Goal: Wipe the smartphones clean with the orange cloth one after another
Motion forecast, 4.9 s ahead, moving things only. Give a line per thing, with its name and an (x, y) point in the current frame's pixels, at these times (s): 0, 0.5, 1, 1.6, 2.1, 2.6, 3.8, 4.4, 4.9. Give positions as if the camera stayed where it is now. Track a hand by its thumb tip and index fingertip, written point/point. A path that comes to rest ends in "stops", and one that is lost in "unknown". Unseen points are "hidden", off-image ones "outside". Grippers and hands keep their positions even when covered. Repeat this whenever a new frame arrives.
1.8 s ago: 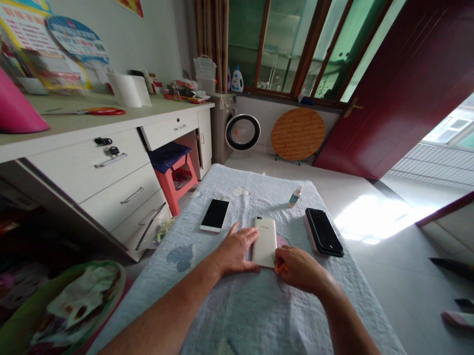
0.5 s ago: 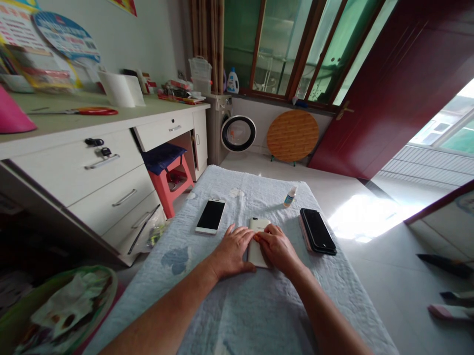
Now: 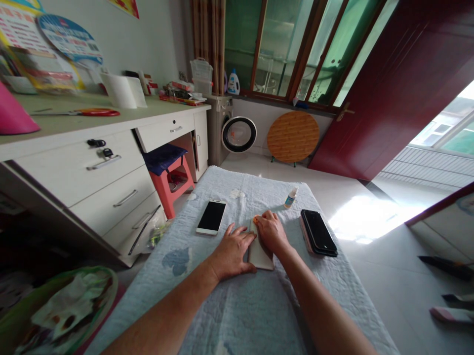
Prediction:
orange cloth: (256, 220) (254, 222) (271, 224) (273, 250) (269, 266) hidden (262, 263) (267, 221) (254, 218)
left hand: (257, 274)/(258, 237) (257, 273)/(259, 240) (258, 273)/(258, 242) (258, 272)/(259, 243) (257, 272)/(258, 242) (250, 250)/(258, 244) (258, 268)/(258, 243) stops
right hand: (257, 221)/(255, 224) (256, 222)/(254, 224) (272, 223)/(271, 229) (275, 250)/(275, 260) (272, 269)/(272, 276) (252, 268)/(249, 271) (267, 264)/(260, 267) (270, 222)/(265, 223) (257, 218)/(254, 219)

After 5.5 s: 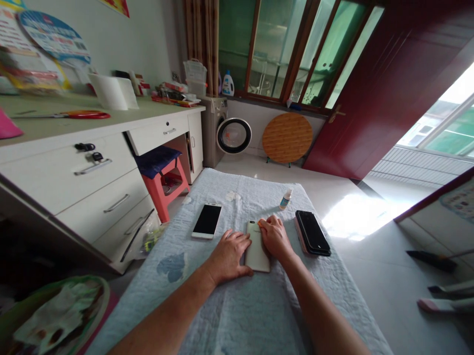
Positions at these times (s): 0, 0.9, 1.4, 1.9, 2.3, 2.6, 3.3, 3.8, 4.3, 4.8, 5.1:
gold smartphone: (257, 246) (257, 246) (258, 245) (258, 245) (257, 245) (258, 244) (258, 243) (253, 242) (250, 242) (250, 240) (255, 236)
orange cloth: (260, 226) (263, 258) (283, 240) (287, 243) (294, 253) stops
left hand: (254, 275)/(254, 245) (252, 274)/(253, 244) (255, 277)/(255, 245) (257, 278)/(253, 241) (259, 274)/(254, 244) (260, 273)/(255, 248) (256, 262)/(255, 245) (246, 241)/(244, 228) (238, 240)/(237, 224) (237, 239)/(237, 224) (241, 237)/(240, 223)
right hand: (262, 227)/(259, 227) (265, 258)/(258, 260) (282, 241)/(279, 241) (285, 243)/(282, 243) (270, 253)/(265, 248) (270, 253)/(265, 250) (270, 253)/(264, 249) (261, 260)/(256, 253) (257, 261)/(253, 253) (251, 264)/(253, 250) (249, 264)/(254, 249)

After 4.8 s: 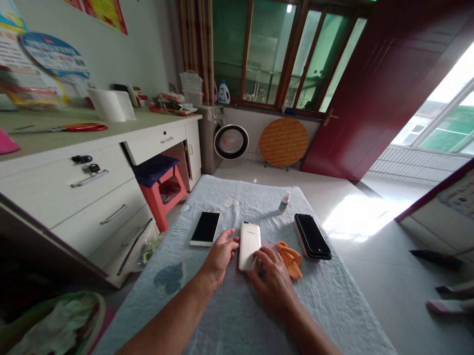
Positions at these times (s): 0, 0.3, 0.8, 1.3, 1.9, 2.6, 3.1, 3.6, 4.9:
gold smartphone: (250, 247) (254, 242) (263, 240) (256, 246) (258, 249) (254, 249) (255, 244) (311, 228) (316, 232)
orange cloth: (290, 259) (290, 259) (290, 259) (290, 259) (290, 259) (290, 259) (290, 259) (290, 259) (289, 247)
left hand: (236, 245)/(236, 231) (240, 243)/(239, 229) (242, 242)/(244, 229) (241, 244)/(241, 232) (245, 243)/(243, 233) (241, 241)/(240, 231) (240, 243)/(239, 230) (241, 244)/(238, 230) (219, 228)/(216, 213)
right hand: (252, 271)/(253, 256) (249, 271)/(254, 256) (261, 263)/(263, 245) (267, 262)/(264, 245) (268, 261)/(266, 248) (248, 253)/(260, 235) (252, 249)/(263, 230) (304, 229)/(317, 215) (287, 245)/(282, 242)

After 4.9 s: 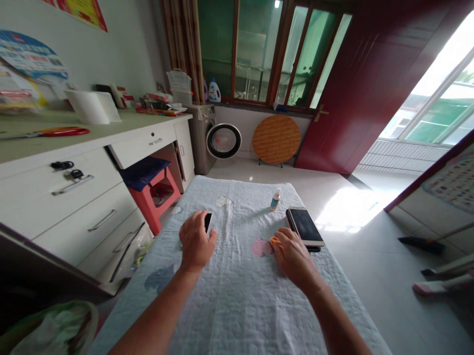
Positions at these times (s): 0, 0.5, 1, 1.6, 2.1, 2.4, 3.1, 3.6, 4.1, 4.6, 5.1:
white smartphone: (201, 226) (200, 229) (203, 227) (236, 245) (244, 253) stops
orange cloth: (276, 243) (273, 245) (267, 257) (260, 249) (252, 251) (248, 253) hidden hidden (250, 232) (247, 231) (244, 231)
left hand: (211, 228)/(207, 213) (206, 233)/(194, 218) (208, 232)/(197, 215) (240, 258)/(235, 234) (245, 282)/(242, 240) (248, 281)/(238, 241) (250, 280)/(241, 245) stops
right hand: (278, 241)/(273, 238) (274, 248)/(272, 248) (267, 244)/(268, 243) (257, 249)/(258, 250) (253, 254)/(246, 252) (251, 258)/(244, 258) (252, 233)/(248, 237) (239, 238)/(234, 235) (256, 235)/(248, 233) (240, 235)/(234, 236) (248, 235)/(242, 234)

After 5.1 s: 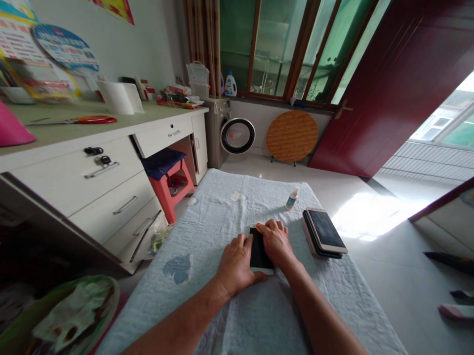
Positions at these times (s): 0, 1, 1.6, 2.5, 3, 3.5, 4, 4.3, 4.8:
orange cloth: (258, 228) (264, 228) (268, 228) (266, 228) (259, 230) (255, 233) (254, 237) (256, 255) (263, 234)
right hand: (263, 232)/(255, 231) (266, 233)/(260, 227) (270, 228)/(265, 232) (271, 232)/(264, 230) (265, 234)/(257, 233) (259, 236)/(253, 238) (257, 239)/(251, 244) (262, 257)/(254, 263) (266, 237)/(260, 238)

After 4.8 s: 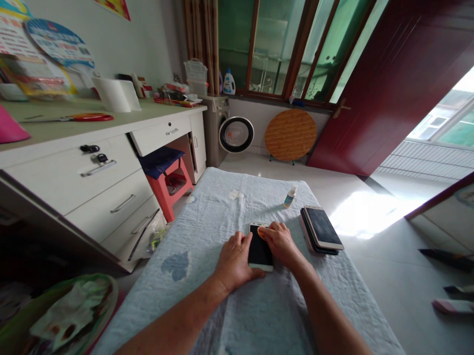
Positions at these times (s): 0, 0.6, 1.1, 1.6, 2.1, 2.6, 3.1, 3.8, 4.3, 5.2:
orange cloth: (261, 232) (254, 247) (262, 227) (260, 247) (263, 233) (268, 226) (268, 227) (267, 227) (264, 249) (271, 237)
right hand: (264, 235)/(258, 236) (261, 249)/(254, 255) (264, 228)/(260, 230) (267, 250)/(258, 256) (267, 235)/(259, 237) (269, 229)/(265, 228) (253, 230)/(250, 228) (270, 228)/(265, 230) (271, 252)/(261, 257) (276, 239)/(269, 239)

